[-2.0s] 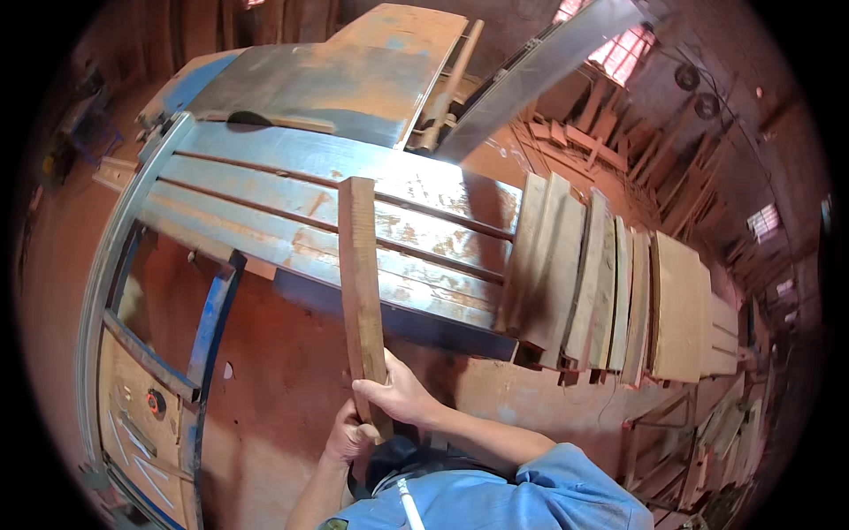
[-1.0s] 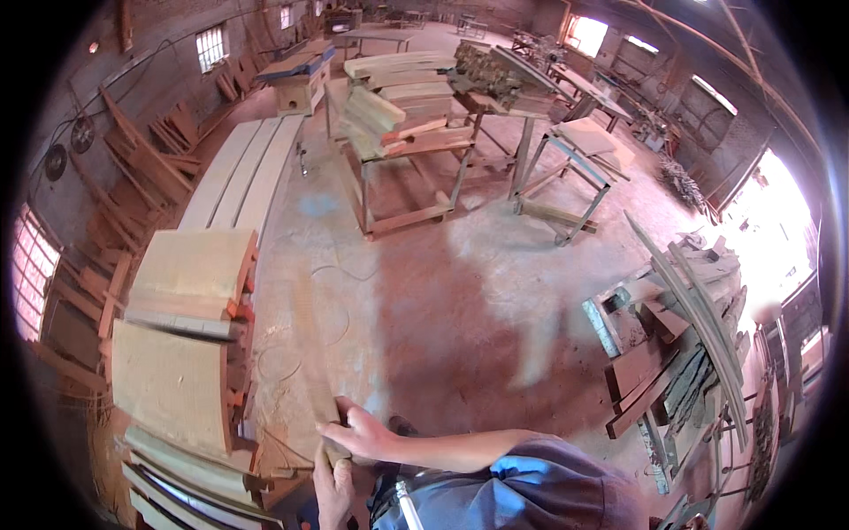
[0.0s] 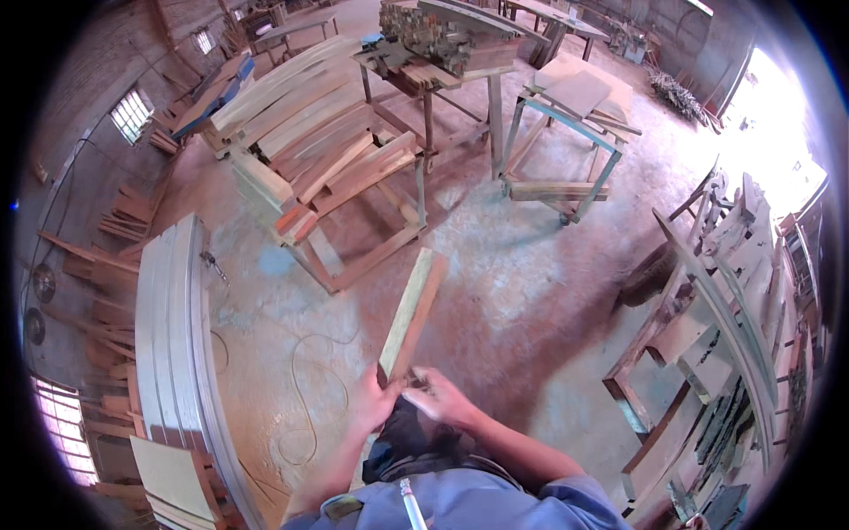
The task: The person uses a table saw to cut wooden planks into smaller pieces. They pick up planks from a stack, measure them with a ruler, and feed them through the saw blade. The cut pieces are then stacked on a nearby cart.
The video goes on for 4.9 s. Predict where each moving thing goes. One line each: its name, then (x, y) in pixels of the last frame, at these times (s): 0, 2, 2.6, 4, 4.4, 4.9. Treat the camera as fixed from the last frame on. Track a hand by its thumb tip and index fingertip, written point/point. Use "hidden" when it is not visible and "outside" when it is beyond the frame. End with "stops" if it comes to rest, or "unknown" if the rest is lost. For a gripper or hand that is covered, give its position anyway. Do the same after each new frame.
long narrow wooden plank: (723, 318) (723, 318) (723, 318) (726, 331) (712, 346) (674, 484)
left hand: (398, 381)/(380, 363) (371, 168)/(368, 146) (590, 267)/(593, 261) (631, 241)/(644, 238) (612, 249)/(627, 253) (621, 312)/(641, 314)
right hand: (405, 393)/(409, 381) (495, 338)/(495, 347) (561, 359)/(563, 364) (689, 341)/(681, 346) (702, 344)/(700, 338) (675, 447)/(677, 442)

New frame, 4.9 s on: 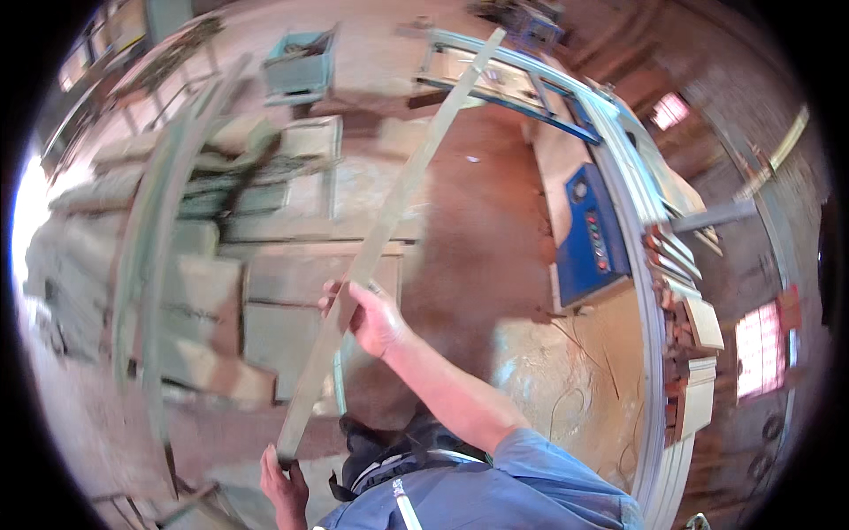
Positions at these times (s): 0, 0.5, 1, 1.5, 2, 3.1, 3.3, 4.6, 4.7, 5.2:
long narrow wooden plank: (382, 232) (534, 201) (570, 201) (583, 178) (587, 152) (582, 135) stops
orange and black tape measure: hidden (525, 92) (525, 92) (525, 92) (525, 92) (525, 97) (528, 91) (541, 111) (541, 108) (542, 92)
left hand: (294, 465)/(269, 446) (389, 397)/(370, 380) (465, 273)/(461, 254) (500, 178)/(506, 158) (529, 132)/(531, 120) (524, 104)/(528, 99) (528, 95)/(530, 90) (545, 111)/(546, 111) (546, 108)/(545, 108) (539, 95)/(541, 102)
right hand: (350, 282)/(338, 280) (515, 246)/(504, 252) (557, 199)/(546, 208) (575, 165)/(567, 168) (585, 149)/(580, 148) (559, 143)/(556, 145) (558, 134)/(554, 136) (547, 133)/(544, 136) (548, 130)/(545, 133) (539, 93)/(543, 92)

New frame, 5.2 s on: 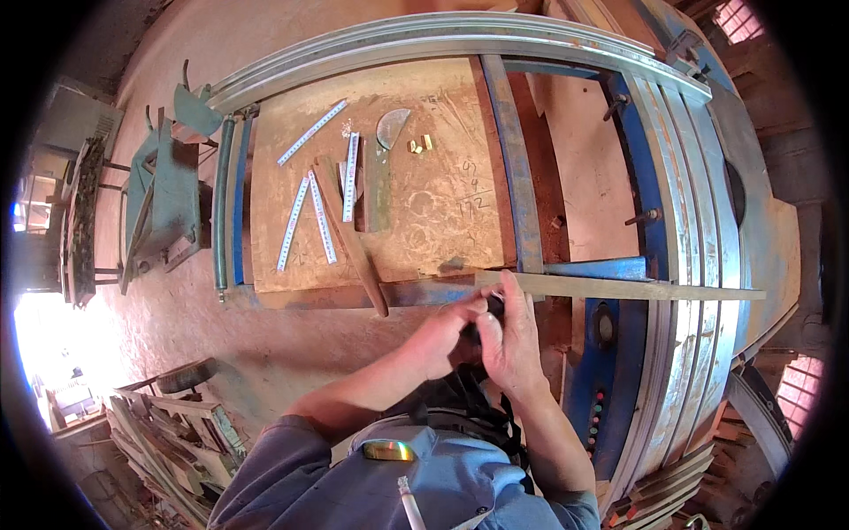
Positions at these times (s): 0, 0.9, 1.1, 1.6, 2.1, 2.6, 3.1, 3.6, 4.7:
long narrow wooden plank: (624, 289) (624, 289) (624, 289) (638, 284) (644, 307) (641, 310) (640, 312) (640, 312) (650, 310)
orange and black tape measure: (488, 313) (418, 209) stops
short white ruler: (350, 176) (333, 168) (477, 241) (581, 305) (588, 304) (585, 305) (585, 306) (583, 306) (480, 213)
left hand: (482, 313)/(502, 299) (338, 208)/(330, 204) (436, 291)/(439, 288) (485, 299)/(492, 266) (485, 333)/(489, 311) (487, 342)/(495, 321) (488, 344)/(499, 325) (490, 345)/(494, 324) (478, 329)/(494, 300)
right hand: (480, 315)/(503, 275) (499, 343)/(501, 331) (508, 326)/(505, 314) (567, 332)/(558, 327) (583, 342)/(574, 337) (585, 345)/(574, 343) (586, 346)/(575, 346) (585, 346)/(574, 345) (595, 319)/(590, 310)

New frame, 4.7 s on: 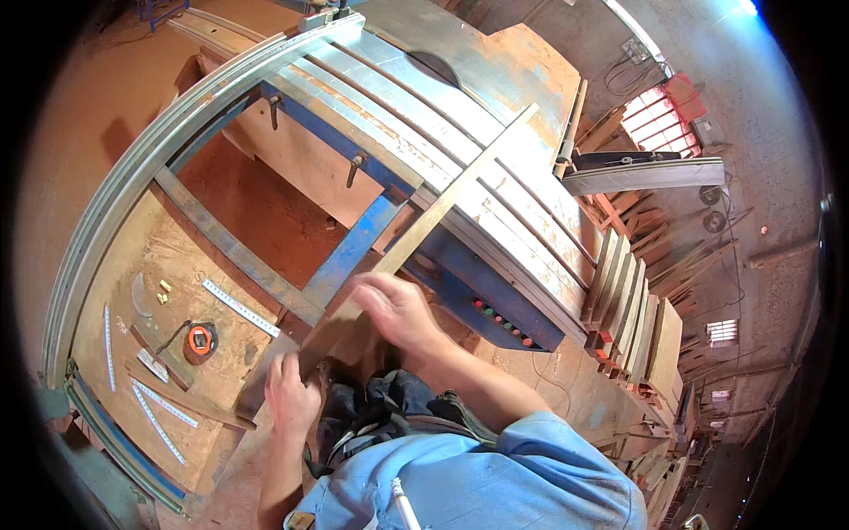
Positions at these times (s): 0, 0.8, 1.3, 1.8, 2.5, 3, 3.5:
long narrow wooden plank: (424, 225) (399, 208) (443, 166) (424, 147) (423, 130) (402, 80) (386, 71)
metal sliding saw table with fence: (444, 152) (444, 152) (448, 158) (440, 143) (442, 137) (429, 127) (409, 118)
left hand: (310, 374)/(295, 346) (238, 361)/(218, 333) (253, 368)/(237, 333) (265, 294)/(258, 289) (300, 236)/(320, 269) (301, 152)/(289, 137) (308, 116)/(299, 103)
right hand: (358, 291)/(353, 288) (331, 255)/(337, 243) (324, 273)/(317, 246) (330, 271)/(332, 252) (329, 273)/(324, 256) (340, 268)/(329, 263) (354, 261)/(340, 264)

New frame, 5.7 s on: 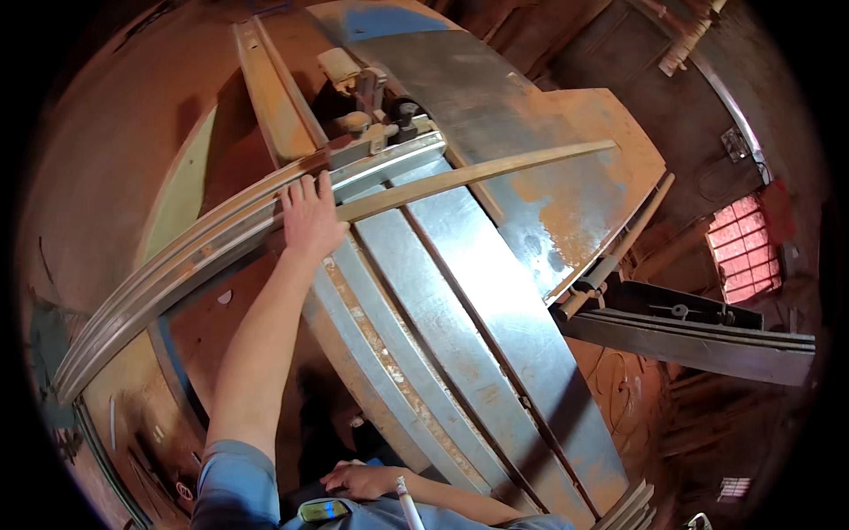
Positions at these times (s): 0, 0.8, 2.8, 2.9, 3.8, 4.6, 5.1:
long narrow wooden plank: (464, 176) (444, 165) (390, 183) stops
sawn-off wooden strip: hidden hidden (524, 137) (524, 137) (532, 172) (464, 225) (393, 216)
metal sliding saw table with fence: (444, 311) (439, 316) (441, 304) (436, 308) (432, 291) (436, 309) (422, 328)
left hand: (345, 224)/(325, 173) (343, 214)/(333, 182) (338, 212)/(326, 180) (338, 213)/(326, 181) (340, 219)/(327, 182) (340, 219)/(330, 180) (340, 193)/(336, 178)
right hand: (339, 499)/(330, 492) (344, 495)/(333, 490) (546, 226)/(545, 216) (547, 219)/(545, 208) (526, 202)/(512, 191) (416, 277)/(407, 259) (350, 252)/(348, 235)

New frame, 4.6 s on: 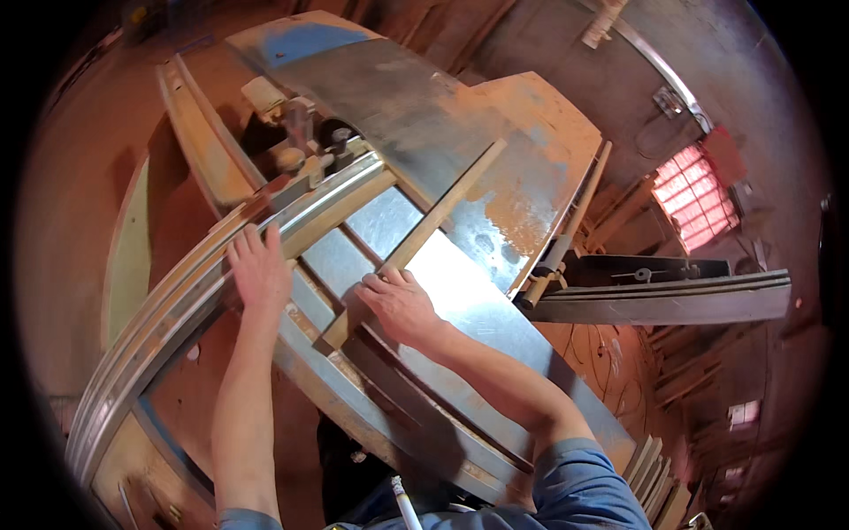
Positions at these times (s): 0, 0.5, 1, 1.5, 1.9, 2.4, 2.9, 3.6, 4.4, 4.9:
long narrow wooden plank: (332, 216) (330, 220) (332, 219) (331, 221) (334, 216) (333, 215) (333, 216) (330, 212) (329, 210) (315, 222)
sawn-off wooden strip: (414, 244) (341, 250) (345, 243) (366, 229) (381, 204) (383, 202) (382, 203) (382, 198) (344, 217) (331, 229)
metal sliding saw table with fence: (405, 331) (395, 354) (395, 351) (402, 337) (415, 334) (412, 337) (412, 339) (404, 335) (405, 329) (398, 308)
left hand: (289, 261)/(270, 224) (283, 236)/(276, 221) (284, 236)/(279, 221) (284, 248)/(271, 231) (299, 276)/(269, 230) (296, 277)/(267, 229) (294, 275)/(267, 227) (292, 274)/(264, 226) (293, 269)/(265, 225) (301, 284)/(290, 257)
right hand: (377, 305)/(364, 289) (306, 294)/(301, 278) (304, 290)/(298, 273) (301, 306)/(296, 282) (321, 278)/(332, 252) (317, 283)/(330, 256) (316, 283)/(330, 260) (311, 281)/(326, 262) (313, 275)/(325, 260) (473, 198)/(469, 186)

